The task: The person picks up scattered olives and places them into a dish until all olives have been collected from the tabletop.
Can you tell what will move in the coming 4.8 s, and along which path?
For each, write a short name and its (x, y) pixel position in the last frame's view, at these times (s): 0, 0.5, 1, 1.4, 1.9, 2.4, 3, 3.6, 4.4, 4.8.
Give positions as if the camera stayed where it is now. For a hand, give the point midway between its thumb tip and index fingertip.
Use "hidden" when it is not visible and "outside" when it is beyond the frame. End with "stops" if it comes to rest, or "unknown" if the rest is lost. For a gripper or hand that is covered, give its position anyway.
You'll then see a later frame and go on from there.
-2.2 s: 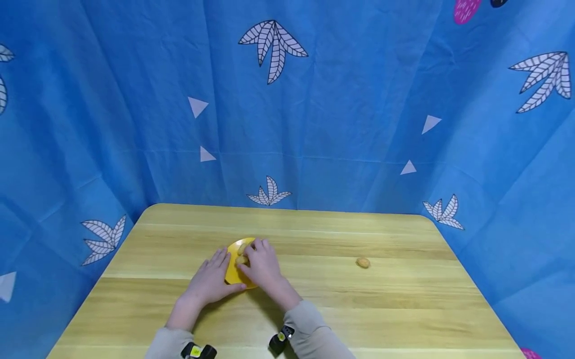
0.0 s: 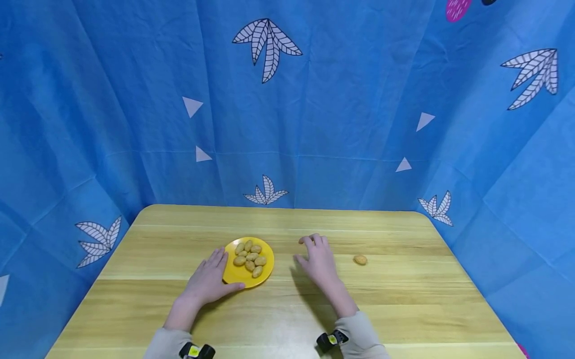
yellow-green olive: (360, 259) (360, 259) (360, 259) (360, 259) (361, 258) (359, 257) (338, 252) (305, 248) (262, 256) (251, 260)
right hand: (299, 249) (331, 246) (354, 250) (362, 255) (362, 257) (360, 257) (337, 252) (305, 250) (264, 256) (254, 260)

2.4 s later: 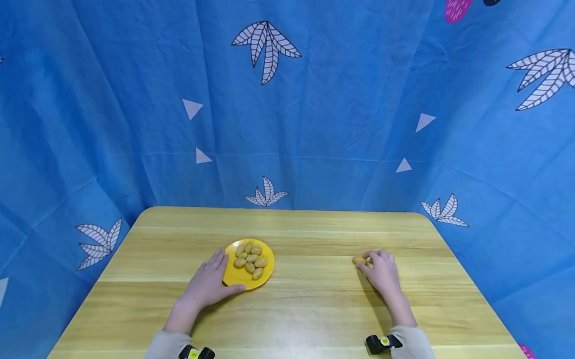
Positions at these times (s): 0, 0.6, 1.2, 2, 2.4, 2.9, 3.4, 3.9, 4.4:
yellow-green olive: (359, 261) (338, 255) (304, 252) (261, 260) (250, 263) (243, 269) (240, 272) (240, 272) hidden
right hand: (361, 261) (337, 255) (305, 253) (263, 260) (253, 263) (247, 270) stops

